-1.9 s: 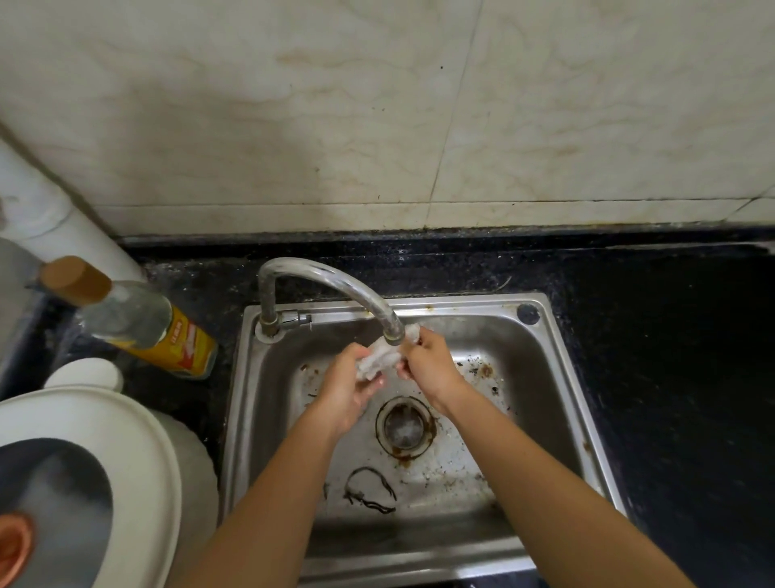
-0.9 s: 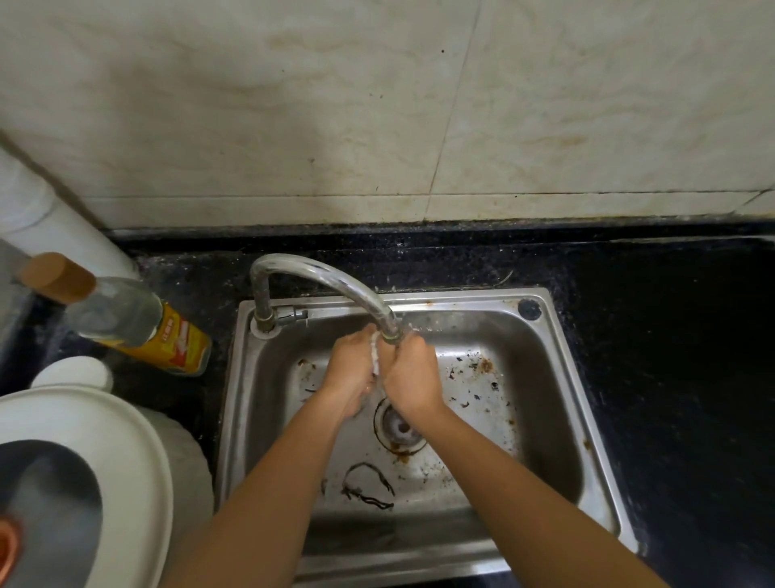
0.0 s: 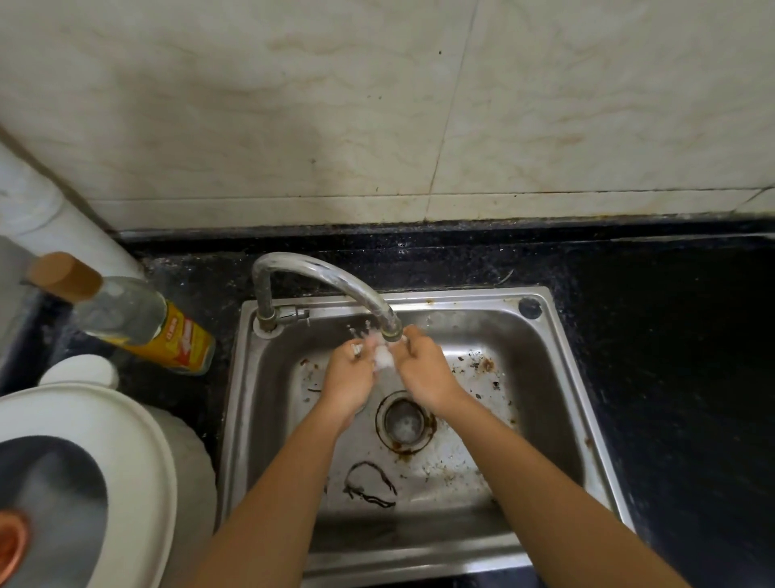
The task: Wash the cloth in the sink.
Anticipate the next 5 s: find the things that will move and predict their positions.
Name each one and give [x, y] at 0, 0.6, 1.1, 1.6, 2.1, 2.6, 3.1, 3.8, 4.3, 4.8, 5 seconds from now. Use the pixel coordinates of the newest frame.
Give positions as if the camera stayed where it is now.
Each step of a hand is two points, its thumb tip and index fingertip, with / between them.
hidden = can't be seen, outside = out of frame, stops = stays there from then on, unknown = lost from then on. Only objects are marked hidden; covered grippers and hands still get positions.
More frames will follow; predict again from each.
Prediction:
left hand: [370, 332]/[385, 342] [378, 337]/[393, 352] [377, 337]/[396, 342] [379, 331]/[397, 342] [381, 341]/[386, 337] [367, 318]/[387, 344] [378, 339]/[393, 340] [366, 328]/[393, 349] [356, 353]/[362, 337] [309, 330]/[311, 314] [304, 303]/[302, 304]
right hand: [391, 335]/[387, 346] [393, 325]/[393, 358] [391, 340]/[388, 328] [383, 330]/[391, 366] [397, 327]/[384, 339] [389, 325]/[395, 357] [389, 332]/[387, 368] [385, 339]/[381, 349] [381, 350]/[380, 352] [382, 348]/[385, 341] [393, 350]/[396, 335]

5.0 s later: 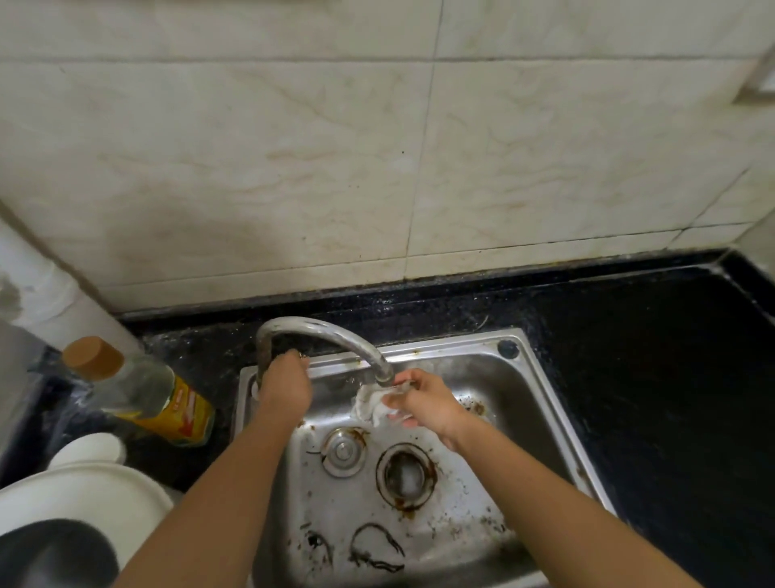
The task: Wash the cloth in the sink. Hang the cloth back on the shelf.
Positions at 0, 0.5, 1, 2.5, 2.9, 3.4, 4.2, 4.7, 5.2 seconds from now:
small white cloth: [378, 404] [413, 440] [426, 435] [438, 366] [457, 365] [438, 326] [424, 317] [444, 304] [441, 342]
left hand: [301, 362]/[299, 364] [387, 404]/[420, 430] [453, 458]/[464, 463] [431, 334]/[409, 347] [453, 369]/[444, 354] [399, 305]/[421, 361] [373, 305]/[393, 323] [431, 310]/[420, 282] [429, 322]/[420, 312]
right hand: [388, 399]/[389, 384] [435, 436]/[410, 421] [452, 429]/[402, 403] [419, 412]/[469, 413] [472, 359]/[465, 375] [470, 342]/[463, 311] [470, 332]/[477, 312] [456, 251]/[435, 292] [505, 321]/[445, 305]

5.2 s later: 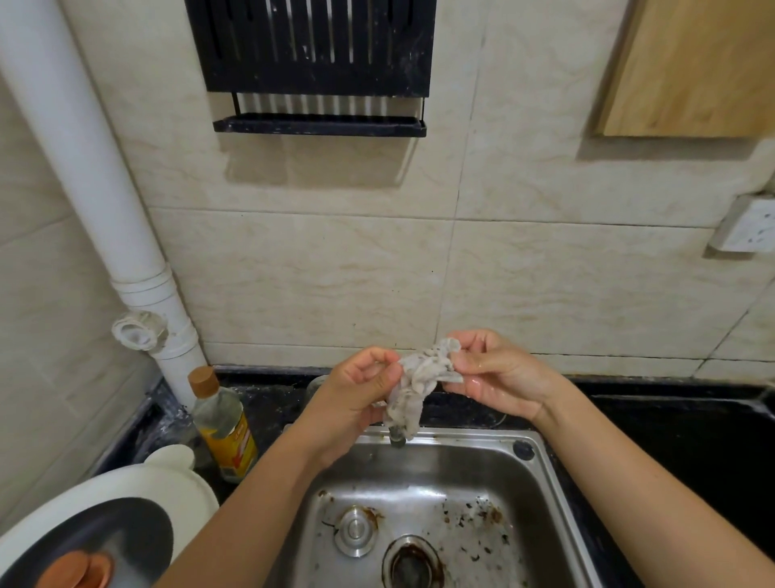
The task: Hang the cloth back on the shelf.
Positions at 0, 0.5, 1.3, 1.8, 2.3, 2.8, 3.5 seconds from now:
small white cloth: [418, 381] [413, 373] [381, 207] [386, 227] [367, 179] [376, 130] [366, 135]
left hand: [411, 367]/[411, 365] [404, 354]/[417, 348] [358, 211]/[377, 207] [360, 242]/[376, 234] [332, 157]/[310, 144] [347, 116]/[353, 102] [305, 102]/[313, 128]
right hand: [448, 366]/[424, 360] [406, 340]/[408, 354] [418, 158]/[418, 181] [418, 239]/[409, 235] [397, 154]/[410, 163] [407, 116]/[410, 119] [404, 114]/[413, 118]

